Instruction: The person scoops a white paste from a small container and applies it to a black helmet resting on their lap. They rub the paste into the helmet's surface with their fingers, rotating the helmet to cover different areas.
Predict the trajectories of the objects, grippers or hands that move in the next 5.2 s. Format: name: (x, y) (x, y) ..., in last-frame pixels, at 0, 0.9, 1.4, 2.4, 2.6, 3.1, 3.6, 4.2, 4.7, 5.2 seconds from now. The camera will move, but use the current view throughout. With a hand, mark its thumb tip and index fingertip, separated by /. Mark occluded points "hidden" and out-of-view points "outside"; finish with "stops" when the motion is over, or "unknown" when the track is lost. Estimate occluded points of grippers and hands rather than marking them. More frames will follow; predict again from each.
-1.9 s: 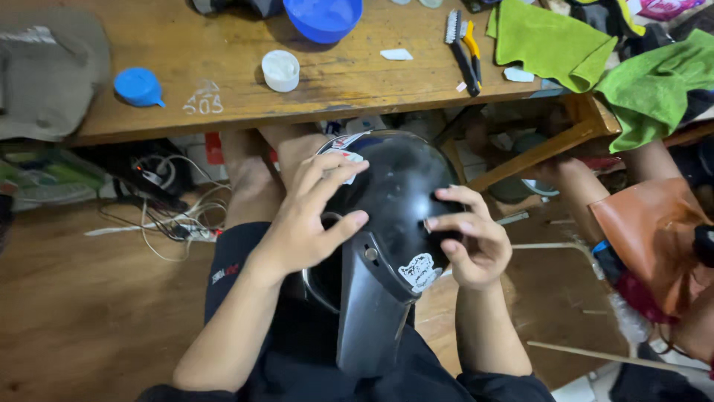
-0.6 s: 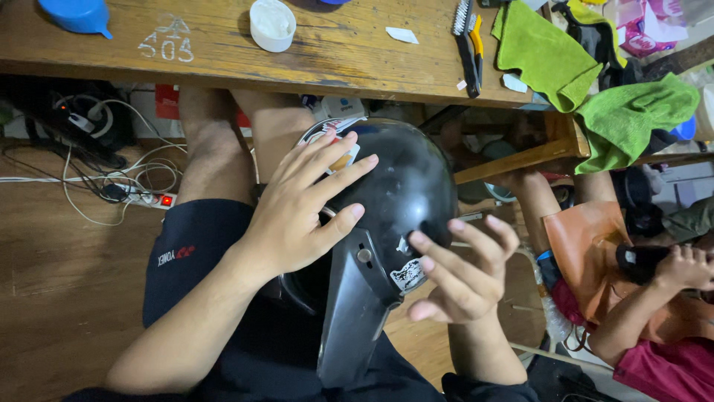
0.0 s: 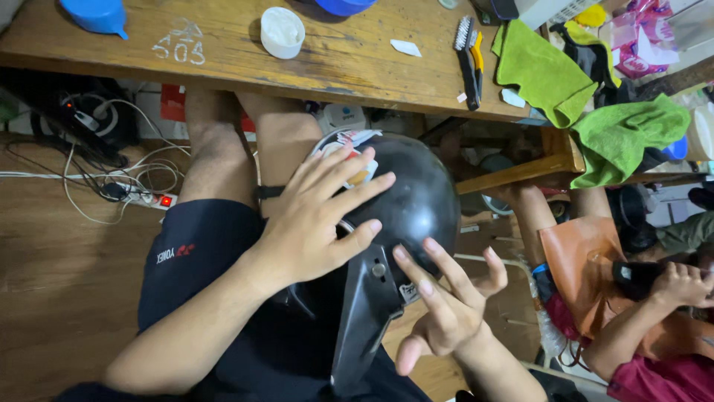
black helmet with stickers: (374, 234) (377, 225) (368, 225) (335, 232) (337, 230) (333, 230) (330, 230) (324, 232) stops
left hand: (377, 221)/(392, 177) (370, 201)/(378, 158) (324, 223)/(348, 155) (289, 252)/(284, 208) (291, 254)/(286, 209) (288, 254)/(280, 208) (290, 257)/(279, 211) stops
right hand: (398, 372)/(422, 276) (423, 346)/(421, 225) (448, 318)/(469, 224) (445, 264)/(423, 196) (447, 274)/(408, 198) (417, 282)/(411, 185) (440, 292)/(423, 194) (402, 279)/(377, 198) (441, 277)/(412, 185) (440, 273)/(412, 183)

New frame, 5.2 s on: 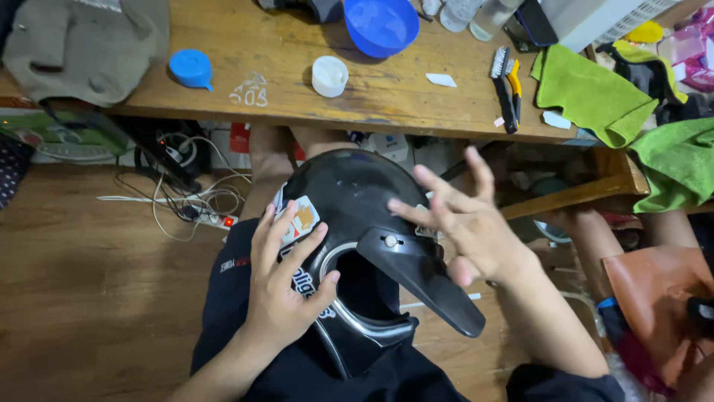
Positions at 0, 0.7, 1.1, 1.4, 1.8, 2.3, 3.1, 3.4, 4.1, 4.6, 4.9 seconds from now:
black helmet with stickers: (359, 248) (352, 252) (352, 251) (349, 249) (347, 250) (352, 250) (344, 253) (344, 249) (347, 252) (356, 257) (353, 252)
right hand: (466, 287)/(436, 201) (429, 296)/(391, 233) (454, 271)/(446, 181) (453, 276)/(425, 191) (439, 271)/(411, 195) (417, 276)/(388, 204) (459, 300)/(435, 206) (455, 288)/(426, 200) (447, 304)/(392, 212) (422, 279)/(384, 202) (431, 288)/(400, 198)

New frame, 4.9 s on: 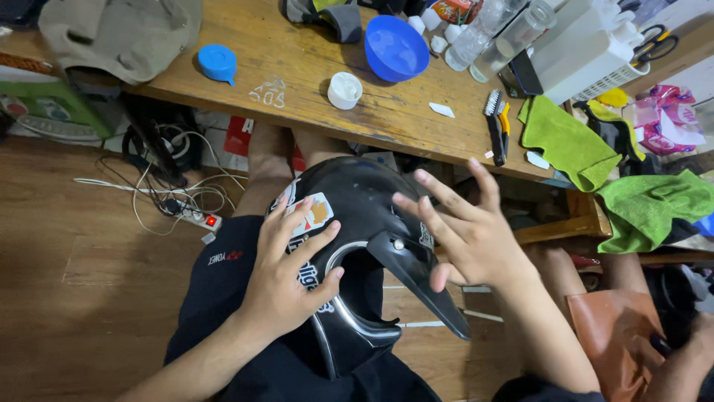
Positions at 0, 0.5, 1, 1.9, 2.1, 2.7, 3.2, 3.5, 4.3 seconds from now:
left hand: (338, 268)/(337, 227) (335, 265)/(333, 226) (332, 266)/(329, 225) (329, 266)/(328, 225) (335, 265)/(333, 226) (337, 267)/(337, 229) (335, 265)/(334, 227) (336, 265)/(336, 226) (316, 189)/(325, 159)
right hand: (429, 291)/(409, 205) (451, 302)/(412, 233) (487, 298)/(430, 217) (452, 289)/(373, 214) (443, 254)/(383, 189) (452, 263)/(373, 219) (461, 241)/(393, 198) (463, 237)/(389, 203) (389, 279)/(408, 196)

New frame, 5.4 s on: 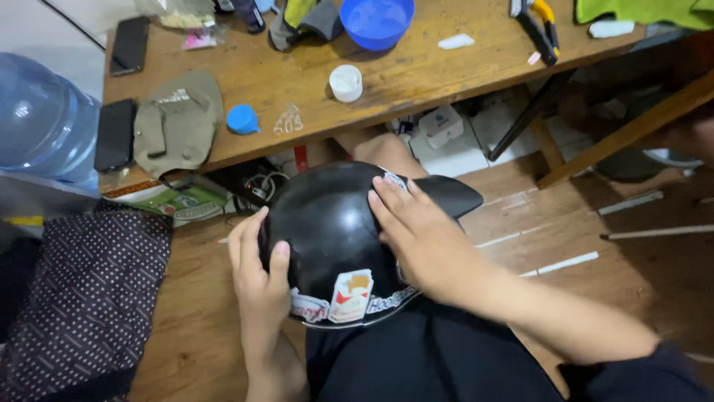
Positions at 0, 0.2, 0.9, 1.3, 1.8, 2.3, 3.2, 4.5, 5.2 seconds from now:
black helmet with stickers: (348, 242) (353, 252) (361, 259) (356, 234) (350, 243) (348, 236) (349, 241) (358, 238) (358, 261)
left hand: (282, 242)/(265, 208) (284, 269)/(269, 227) (295, 251)/(292, 206) (287, 198)/(294, 170) (280, 215)/(287, 182) (283, 209)/(287, 181) (290, 213)/(290, 183) (307, 205)/(303, 176) (285, 268)/(283, 229)
right hand: (381, 240)/(369, 197) (369, 345)/(360, 282) (368, 331)/(368, 239) (349, 295)/(354, 203) (358, 308)/(354, 206) (362, 297)/(334, 215) (378, 281)/(366, 200) (396, 290)/(372, 210) (405, 332)/(378, 263)

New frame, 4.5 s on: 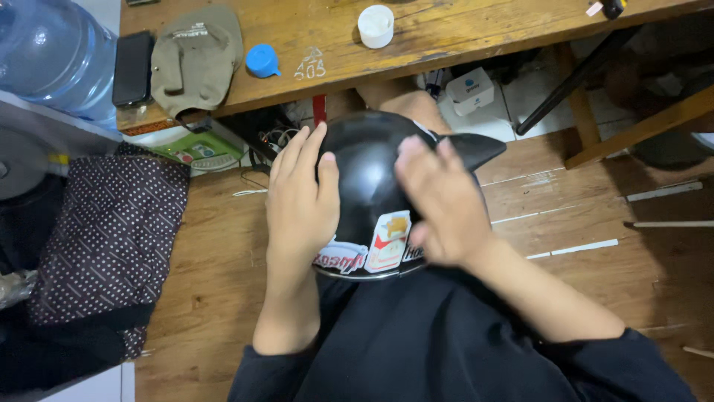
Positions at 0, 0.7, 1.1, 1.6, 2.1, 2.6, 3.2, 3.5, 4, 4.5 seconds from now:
black helmet with stickers: (377, 194) (375, 217) (374, 220) (379, 223) (377, 221) (377, 223) (380, 222) stops
left hand: (326, 155)/(324, 125) (300, 216)/(300, 178) (305, 227)/(300, 186) (311, 227)/(307, 185) stops
right hand: (412, 250)/(394, 166) (417, 291)/(395, 221) (400, 328)/(368, 267) (391, 279)/(380, 199) (375, 307)/(360, 234) (403, 312)/(381, 255) (463, 296)/(419, 242) (455, 276)/(416, 224) (464, 283)/(416, 232) (450, 289)/(407, 233)

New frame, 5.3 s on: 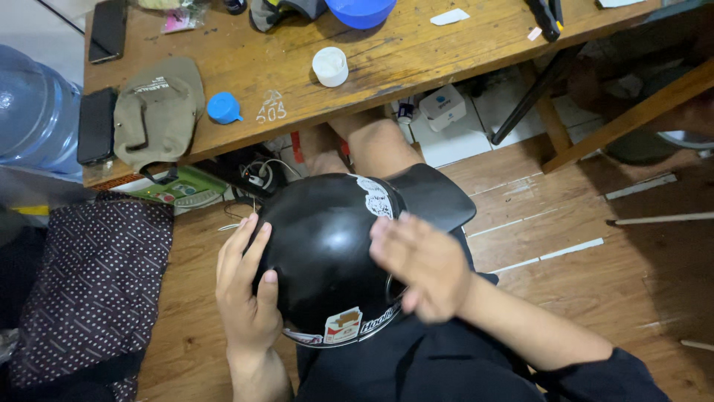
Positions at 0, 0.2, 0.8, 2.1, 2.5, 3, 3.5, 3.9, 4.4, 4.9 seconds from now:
left hand: (268, 272)/(268, 228) (268, 271)/(269, 227) (266, 268)/(267, 225) (267, 264)/(267, 222) (268, 266)/(268, 224) (269, 269)/(268, 225) (274, 248)/(271, 208) (279, 242)/(273, 202) stops
right hand: (409, 304)/(372, 253) (413, 305)/(372, 255) (400, 295)/(369, 247) (403, 258)/(408, 236) (398, 325)/(381, 250) (409, 315)/(383, 243) (376, 321)/(359, 229) (370, 315)/(368, 221) (353, 351)/(336, 262) (333, 304)/(315, 225)

